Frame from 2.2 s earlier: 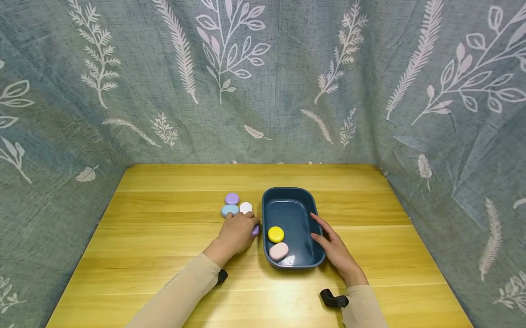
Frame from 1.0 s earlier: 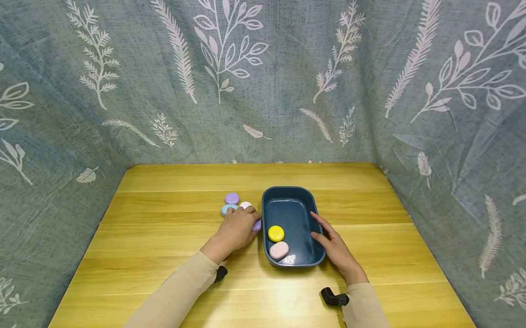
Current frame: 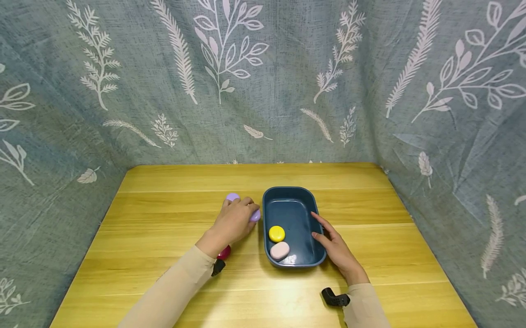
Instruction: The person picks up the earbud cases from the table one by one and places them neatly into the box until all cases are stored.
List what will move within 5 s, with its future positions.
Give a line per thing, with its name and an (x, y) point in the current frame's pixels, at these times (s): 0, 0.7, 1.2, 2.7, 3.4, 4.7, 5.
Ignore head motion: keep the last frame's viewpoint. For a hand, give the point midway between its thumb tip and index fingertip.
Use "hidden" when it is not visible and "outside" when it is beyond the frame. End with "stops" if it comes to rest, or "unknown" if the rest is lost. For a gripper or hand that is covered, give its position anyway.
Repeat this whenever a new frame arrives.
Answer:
round purple earbud case: (254, 216) (257, 212) (262, 212) (274, 214) (278, 216) stops
left hand: (264, 212) (267, 210) (273, 209) (284, 212) stops

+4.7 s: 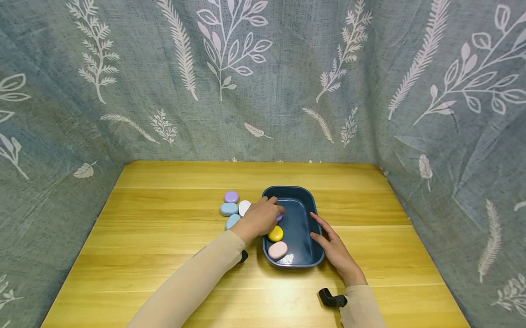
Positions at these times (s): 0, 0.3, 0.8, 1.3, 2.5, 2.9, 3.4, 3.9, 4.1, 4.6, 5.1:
left hand: (286, 214) (286, 214) (286, 217) (286, 217) (284, 209) (270, 208) (253, 215) (245, 217) (245, 217) (245, 219) (246, 222)

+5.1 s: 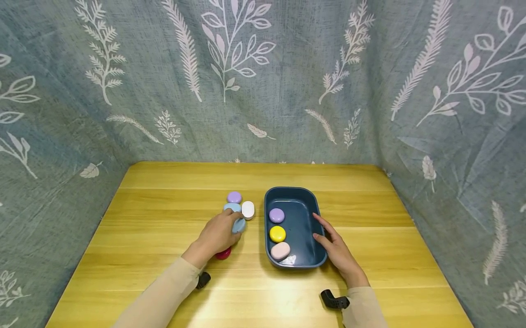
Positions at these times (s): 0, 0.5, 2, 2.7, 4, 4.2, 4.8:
oval light blue earbud case: (238, 225) (246, 225) (275, 227) (283, 234) (296, 239) (299, 241) (302, 246)
left hand: (249, 223) (257, 221) (283, 225) (291, 232) (305, 237) (307, 238) (310, 243)

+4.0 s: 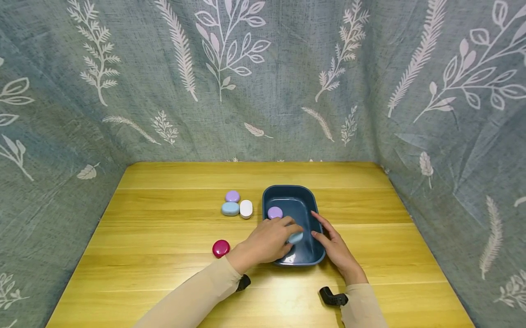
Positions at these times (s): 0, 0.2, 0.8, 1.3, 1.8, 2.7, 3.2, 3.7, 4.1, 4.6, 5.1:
oval light blue earbud case: (294, 238) (297, 239) (300, 245) (302, 248) stops
left hand: (303, 235) (305, 236) (308, 242) (309, 245) (309, 248) (310, 247) (309, 243) (297, 239) (292, 236) (268, 234) (253, 240)

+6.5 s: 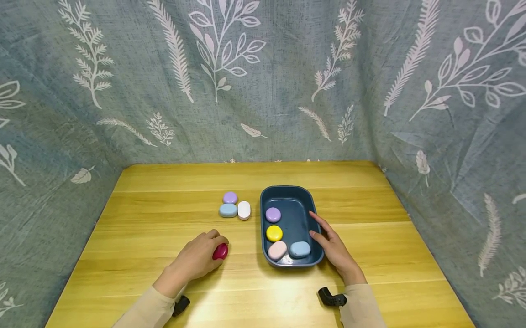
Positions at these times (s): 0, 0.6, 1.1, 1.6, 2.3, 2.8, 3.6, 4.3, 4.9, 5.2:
round magenta earbud case: (219, 251) (223, 248) (233, 242) (242, 237) (256, 233) (265, 233) (277, 228) (285, 230) (291, 232) (293, 233)
left hand: (233, 250) (236, 244) (245, 239) (253, 234) (267, 231) (275, 230) (285, 226) (295, 229) (301, 230) (302, 232)

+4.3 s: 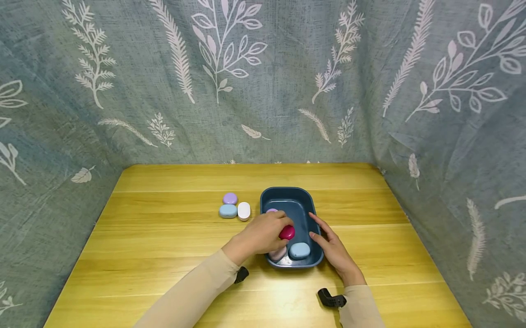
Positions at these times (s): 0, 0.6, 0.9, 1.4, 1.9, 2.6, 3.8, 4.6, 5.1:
round magenta earbud case: (286, 232) (292, 234) (294, 235) (297, 237) (295, 236) stops
left hand: (296, 231) (302, 232) (303, 234) (306, 235) (303, 233) (301, 233) (297, 229) (275, 214) (261, 209)

